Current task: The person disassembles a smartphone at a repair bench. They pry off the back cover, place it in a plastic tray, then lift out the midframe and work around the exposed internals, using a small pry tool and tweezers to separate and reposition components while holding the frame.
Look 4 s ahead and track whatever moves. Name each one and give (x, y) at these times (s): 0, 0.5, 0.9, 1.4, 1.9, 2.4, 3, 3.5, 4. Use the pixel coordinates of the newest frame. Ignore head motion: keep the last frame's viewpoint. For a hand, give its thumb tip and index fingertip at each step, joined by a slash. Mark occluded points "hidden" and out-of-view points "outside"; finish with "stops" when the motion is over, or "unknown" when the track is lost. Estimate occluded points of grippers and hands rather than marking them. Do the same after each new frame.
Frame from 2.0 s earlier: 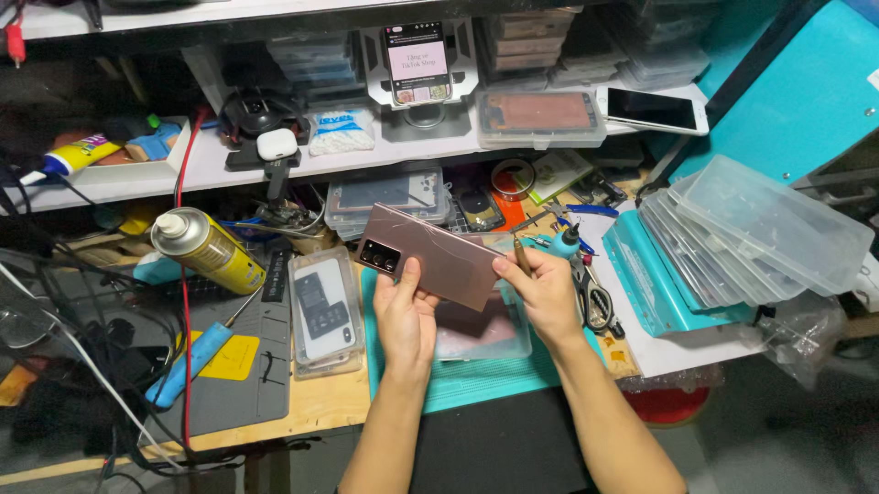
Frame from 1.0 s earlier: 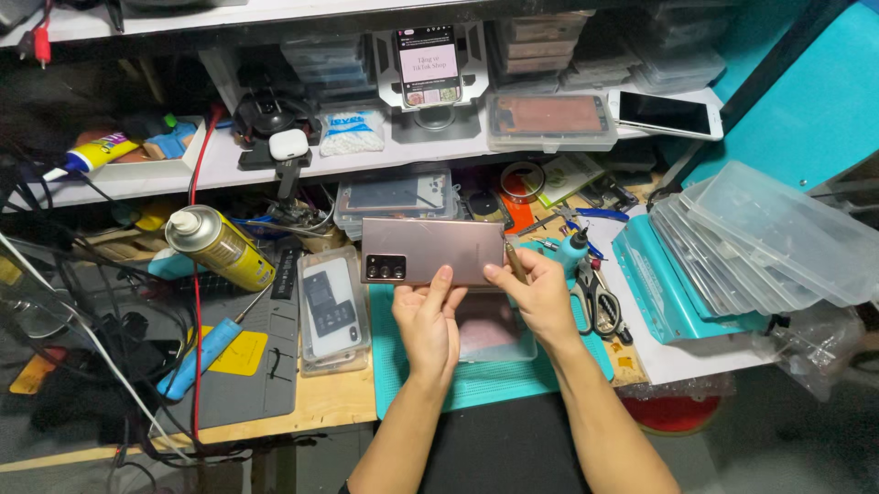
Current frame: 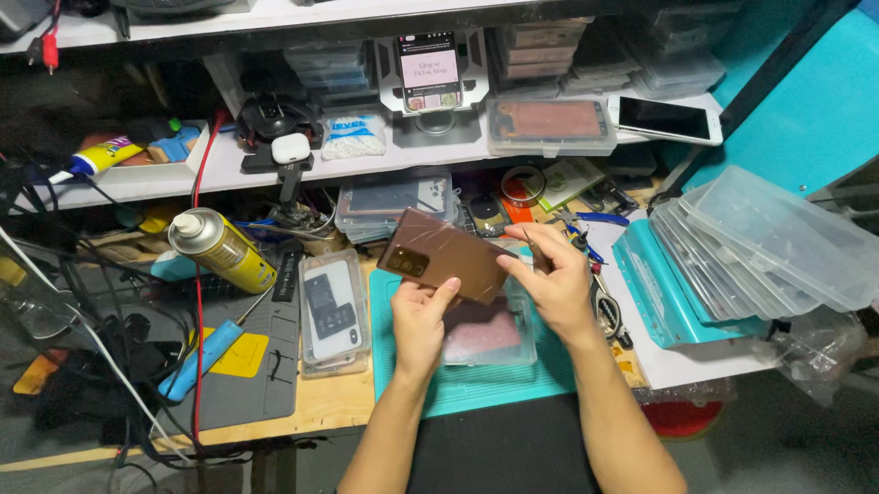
bronze smartphone with cracked back: (446, 257) (512, 224) (561, 223) (487, 265) (462, 320) (470, 318) (477, 326) (477, 326) (466, 331)
clear hinged plastic case: (488, 322) (488, 322) (487, 303) (477, 315) (460, 322) (464, 311) (472, 304) (470, 313) (463, 314)
small brass screwdriver: (537, 252) (561, 229) (609, 236) (532, 249) (485, 278) (480, 281) (523, 244) (520, 248) (541, 251)
left hand: (453, 280)/(452, 271) (492, 298)/(486, 270) (526, 330)/(529, 305) (453, 303)/(447, 299) (403, 304)/(400, 294) (410, 295)/(401, 281) (434, 303)/(413, 280) (429, 319)/(422, 297) (426, 307)/(418, 283)
right hand: (505, 263)/(512, 235) (529, 238)/(531, 231) (574, 237)/(575, 232) (505, 262)/(542, 267) (475, 301)/(479, 297) (481, 298)/(484, 295) (521, 250)/(520, 242) (515, 261)/(516, 252) (532, 260)/(535, 256)

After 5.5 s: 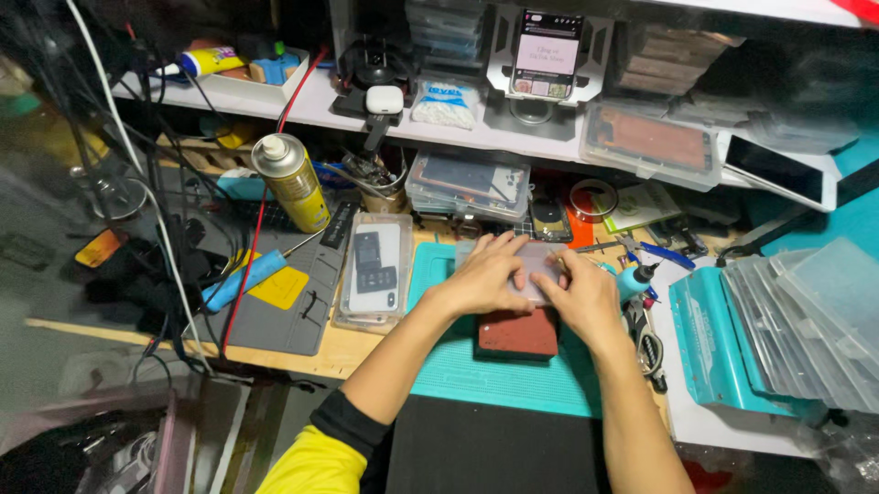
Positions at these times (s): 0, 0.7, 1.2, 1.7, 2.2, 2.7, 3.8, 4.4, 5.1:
bronze smartphone with cracked back: (519, 274) (522, 279) (530, 270) (511, 267) (382, 262) (374, 265) (368, 271) stops
clear hinged plastic case: (512, 274) (517, 273) (519, 271) (498, 270) (376, 264) (366, 268) stops
small brass screwdriver: (556, 266) (557, 267) (567, 260) (565, 261) (523, 255) (523, 259) hidden (554, 254) (582, 243)
left hand: (526, 312)/(512, 288) (519, 326)/(517, 292) (535, 312)/(518, 285) (519, 298)/(514, 254) (409, 275)/(367, 235) (443, 239)/(408, 202) (530, 249)/(536, 238) unknown
right hand: (536, 278)/(552, 260) (538, 268)/(564, 263) (544, 261)/(569, 259) (546, 262)/(563, 255) (511, 258)/(518, 256) (512, 261)/(523, 263) (551, 253)/(552, 251) (554, 259)/(557, 256) (565, 233)/(556, 237)

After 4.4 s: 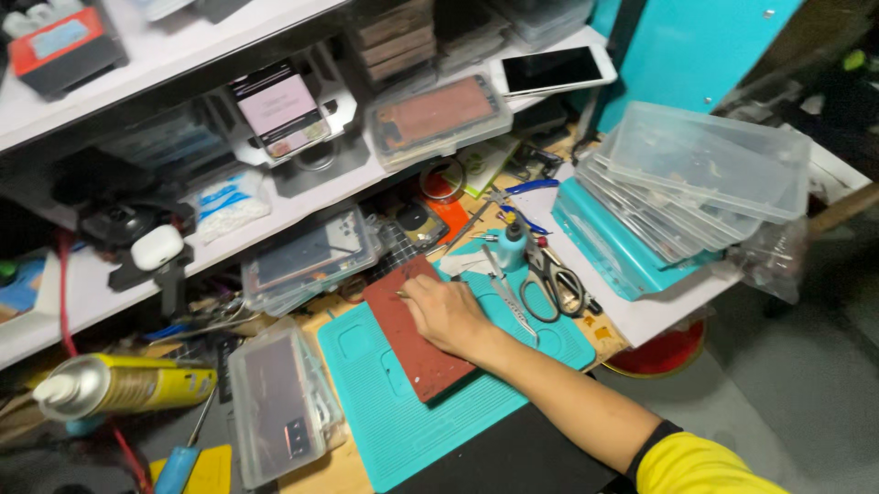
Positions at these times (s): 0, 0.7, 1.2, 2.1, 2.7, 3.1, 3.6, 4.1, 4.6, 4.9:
small brass screwdriver: (405, 296) (418, 273) (460, 247) hidden hidden (459, 320) (456, 327) (453, 349) hidden hidden
clear plastic parts case: (438, 119) (438, 119) (438, 119) (425, 213) (426, 296) (429, 290) (422, 307) (414, 314) stops
gold phone screen with copper backing: (435, 111) (435, 111) (435, 111) (419, 203) (417, 299) (415, 298) (406, 320) (395, 340) (389, 354) (385, 355)
right hand: (407, 301)/(409, 296) (396, 275)/(395, 280) (454, 252)/(440, 255) (531, 227)/(488, 253) (466, 273)/(476, 290) (432, 323)/(452, 344) (429, 335)/(439, 352) (443, 361)/(445, 353) (421, 375)/(387, 320) (423, 367)/(394, 319)

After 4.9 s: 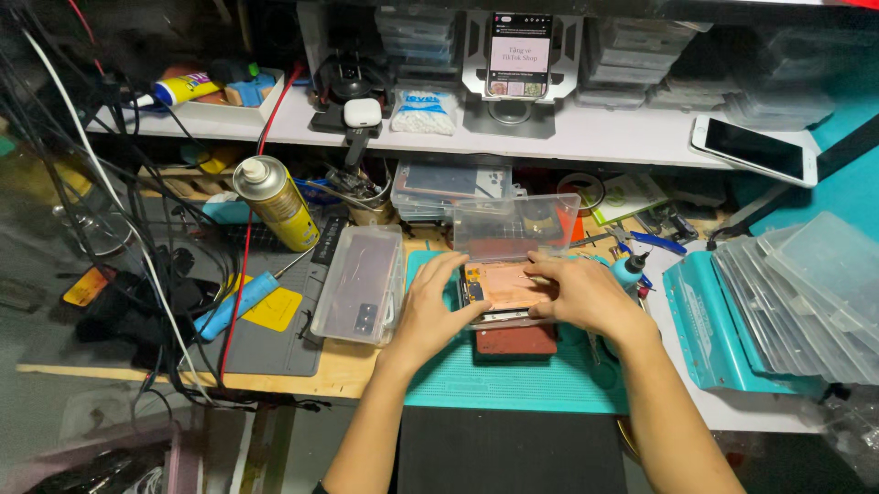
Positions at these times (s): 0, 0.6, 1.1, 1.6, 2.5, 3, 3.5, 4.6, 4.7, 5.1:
small brass screwdriver: hidden hidden hidden (660, 255) (684, 267) (700, 274) (718, 278) (388, 288) (353, 296) hidden
clear plastic parts case: (512, 281) (518, 283) (517, 285) (525, 283) (535, 277) (541, 273) (547, 269) (514, 278) stops
gold phone screen with copper backing: (511, 285) (512, 253) (516, 261) (603, 205) (637, 225) (651, 230) (683, 226) (358, 269) (330, 284) (338, 291)
black phone back cover: hidden hidden (512, 281) (520, 247) (517, 230) stops
left hand: (485, 306)/(463, 258) (475, 282)/(455, 251) (475, 274)/(472, 259) (476, 249)/(477, 242) (535, 309)/(530, 290) (537, 313)/(536, 286) (542, 303)/(543, 276) (503, 312)/(498, 291) (487, 314)/(485, 286) (478, 309)/(473, 271)
right hand: (535, 313)/(530, 264) (553, 267)/(550, 254) (553, 271)/(555, 263) (630, 230)/(639, 230) (650, 245)/(655, 254) (662, 250)/(667, 261) (683, 248)/(688, 262) (401, 287)/(392, 271) (369, 289)/(365, 278) (384, 298)/(380, 290)

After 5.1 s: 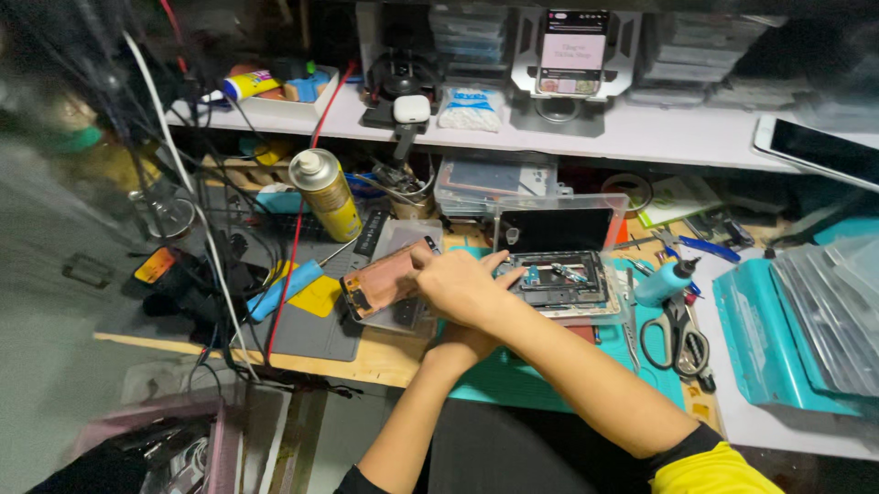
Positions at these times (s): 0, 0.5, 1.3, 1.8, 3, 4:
small brass screwdriver: hidden hidden (674, 254) (596, 296) (639, 268) (590, 282)
black phone midframe: (555, 280) (557, 274) (567, 220) (445, 215) (486, 225) (546, 240)
blue phone motherboard: (549, 276) (549, 276) (549, 276) (548, 285) (582, 272) (531, 254)
left hand: (522, 305)/(519, 266) (545, 304)/(541, 242) (557, 256)/(546, 226) (439, 231)/(444, 206) (465, 248)/(471, 218) (528, 270)/(541, 241)
right hand: (430, 288)/(427, 280) (625, 287)/(631, 245) (635, 256)/(636, 254) (587, 308)/(592, 289) (615, 284)/(613, 264) (569, 286)/(572, 263)

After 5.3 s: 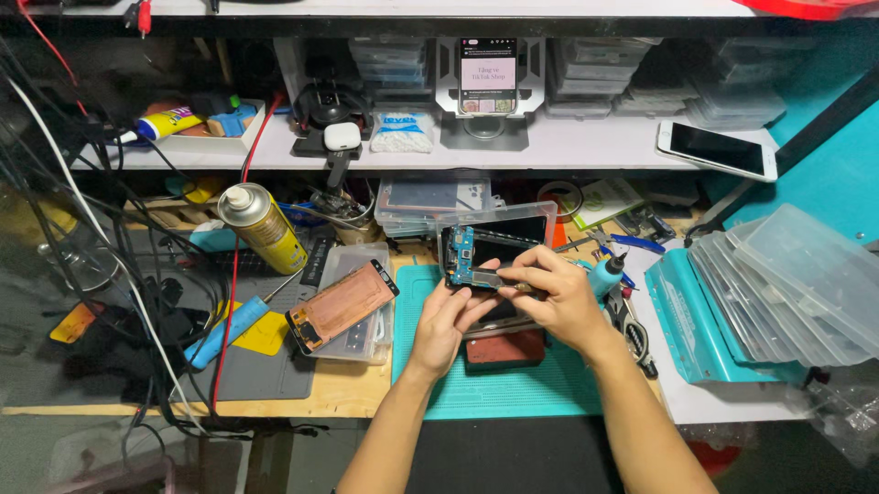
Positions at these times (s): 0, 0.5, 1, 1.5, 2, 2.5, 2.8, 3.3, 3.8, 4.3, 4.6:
small brass screwdriver: (522, 288) (522, 292) (524, 289) (521, 291) (518, 287) (528, 296) (551, 286) (546, 295) (544, 297) (538, 306) (539, 304)
left hand: (465, 290)/(484, 262) (467, 288)/(483, 259) (469, 285)/(486, 258) (471, 286)/(488, 260) (471, 281)/(489, 257) (472, 277)/(484, 254) (458, 276)/(466, 246) (461, 278)/(472, 249) (463, 279)/(475, 251) (474, 289)/(475, 257) (470, 287)/(462, 248)
right hand: (508, 293)/(504, 273) (503, 296)/(500, 274) (508, 296)/(502, 272) (510, 293)/(504, 271) (508, 286)/(502, 264) (505, 284)/(522, 261) (524, 286)/(535, 254) (524, 286)/(530, 266) stops

